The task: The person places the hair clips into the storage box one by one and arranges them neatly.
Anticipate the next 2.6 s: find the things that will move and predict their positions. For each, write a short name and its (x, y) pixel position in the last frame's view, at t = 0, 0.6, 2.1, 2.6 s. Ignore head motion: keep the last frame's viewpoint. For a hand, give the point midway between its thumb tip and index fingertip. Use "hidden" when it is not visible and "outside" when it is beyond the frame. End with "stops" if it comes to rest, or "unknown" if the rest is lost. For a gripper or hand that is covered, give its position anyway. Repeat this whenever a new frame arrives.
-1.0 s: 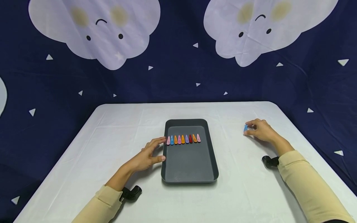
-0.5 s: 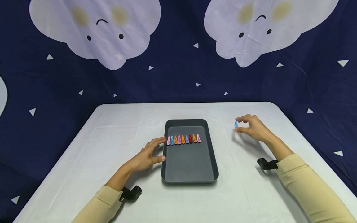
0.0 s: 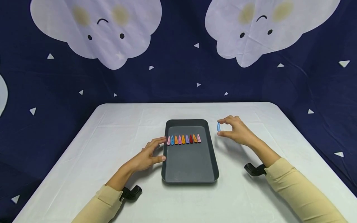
blue hair clip: (219, 127) (205, 133) (203, 137) (203, 137)
right hand: (219, 128) (205, 134) (202, 138) (202, 138)

